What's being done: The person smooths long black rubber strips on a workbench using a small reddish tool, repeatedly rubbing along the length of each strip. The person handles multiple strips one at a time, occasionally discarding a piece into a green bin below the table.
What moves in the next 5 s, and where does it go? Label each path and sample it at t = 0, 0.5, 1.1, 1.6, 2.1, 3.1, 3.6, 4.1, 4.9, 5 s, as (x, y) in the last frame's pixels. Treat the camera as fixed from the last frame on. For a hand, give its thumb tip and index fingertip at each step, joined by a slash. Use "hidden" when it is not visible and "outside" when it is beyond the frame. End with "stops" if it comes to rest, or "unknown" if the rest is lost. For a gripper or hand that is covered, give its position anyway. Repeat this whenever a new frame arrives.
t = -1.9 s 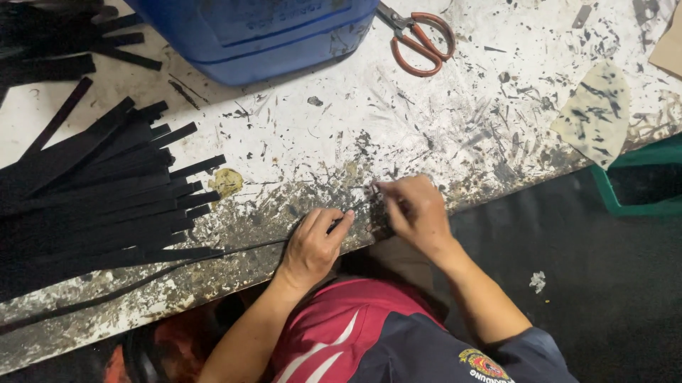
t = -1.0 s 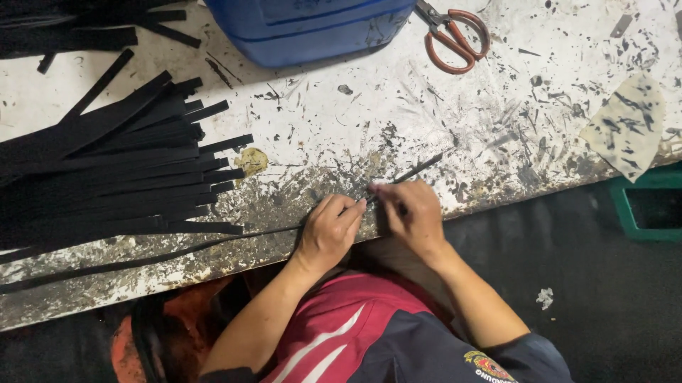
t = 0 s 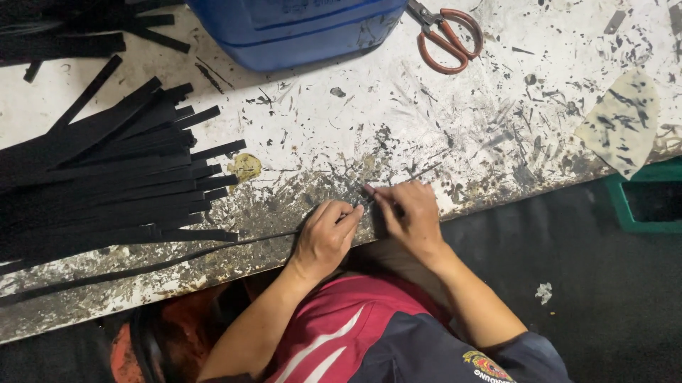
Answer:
long black rubber strip: (148, 268) (144, 270) (156, 268) (211, 254) (211, 252) (208, 254) stops
small reddish tool: (370, 190) (431, 157) (390, 168) (373, 193) (393, 179) (431, 149) (397, 174) (450, 144) stops
right hand: (378, 198)/(378, 195) (432, 165)/(437, 161) (395, 173)/(395, 169) (379, 201)/(376, 195) (399, 185)/(391, 184) (433, 159)/(434, 153) (402, 181)/(402, 176) (446, 155)/(447, 150) (452, 150)/(451, 147) (452, 148)/(453, 145)

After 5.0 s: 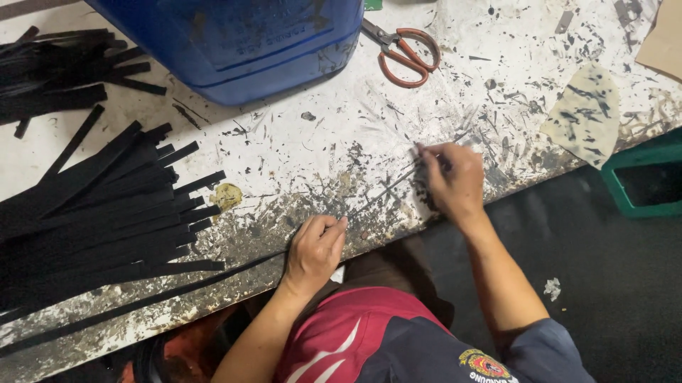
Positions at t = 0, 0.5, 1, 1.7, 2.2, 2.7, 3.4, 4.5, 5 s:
long black rubber strip: (190, 286) (193, 288) (218, 275) (220, 273) (217, 275) (217, 274) (213, 277) (268, 256) (274, 252)
small reddish tool: (421, 149) (450, 140) (389, 174) (403, 166) (412, 160) (363, 200) (409, 165) (393, 165) (372, 188)
right hand: (423, 157)/(423, 153) (455, 148)/(457, 143) (392, 179)/(393, 175) (408, 172)/(412, 168) (417, 169)/(420, 166) (368, 205)/(367, 202) (415, 172)/(418, 171) (397, 174)/(397, 171) (376, 196)/(373, 192)

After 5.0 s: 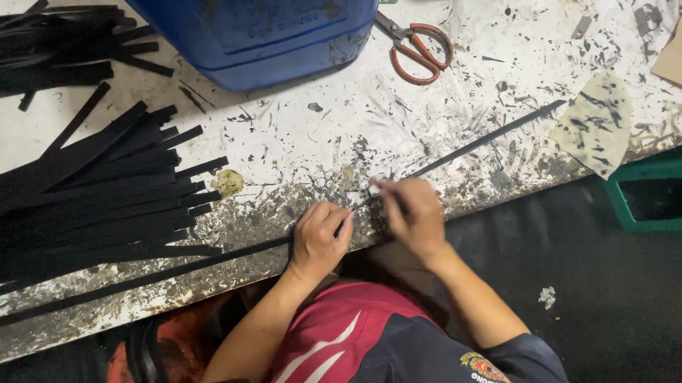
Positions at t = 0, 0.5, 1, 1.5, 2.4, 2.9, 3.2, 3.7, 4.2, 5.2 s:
long black rubber strip: (275, 243) (276, 243) (270, 245) (264, 249) (272, 244) (270, 245) (267, 246) (265, 248) (262, 250) (312, 228)
small reddish tool: (377, 184) (352, 200) (400, 169) (451, 145) (369, 188) (373, 182) (415, 160) (400, 172) (482, 131) (369, 185)
right hand: (381, 193)/(378, 189) (357, 204)/(356, 201) (402, 174)/(401, 172) (453, 150)/(455, 148) (373, 195)/(376, 192) (375, 188)/(377, 186) (417, 167)/(421, 166) (402, 176)/(407, 176) (485, 137)/(486, 139) (374, 193)/(373, 191)

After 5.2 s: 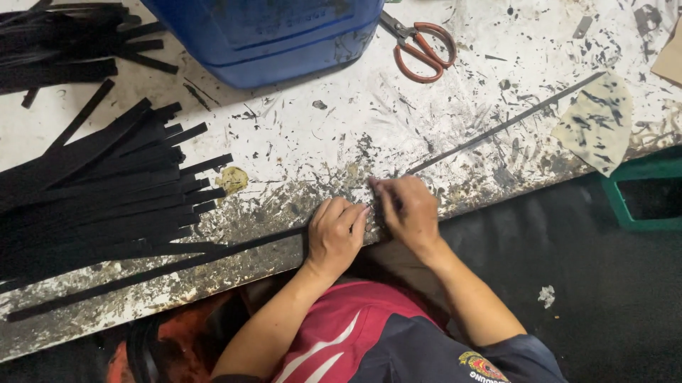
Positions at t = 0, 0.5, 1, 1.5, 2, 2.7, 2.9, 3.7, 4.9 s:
long black rubber strip: (317, 224) (312, 226) (311, 225) (312, 226) (308, 228) (313, 226) (312, 226) (305, 229) (353, 210)
small reddish tool: (374, 182) (397, 161) (363, 192) (380, 173) (402, 157) (372, 180) (385, 172) (436, 134) (356, 196)
right hand: (379, 190)/(378, 188) (402, 165)/(406, 163) (366, 195)/(369, 192) (383, 181)/(385, 179) (407, 162)/(408, 163) (380, 184)/(382, 185) (389, 175)/(393, 178) (442, 139)/(444, 139) (362, 200)/(364, 197)

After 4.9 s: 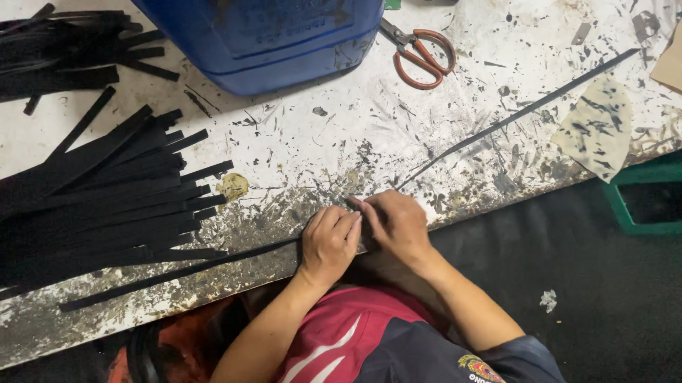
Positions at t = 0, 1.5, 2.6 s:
small reddish tool: (356, 202) (354, 203) (403, 167)
right hand: (362, 206)/(364, 203) (358, 207)/(364, 208) (407, 170)/(412, 171)

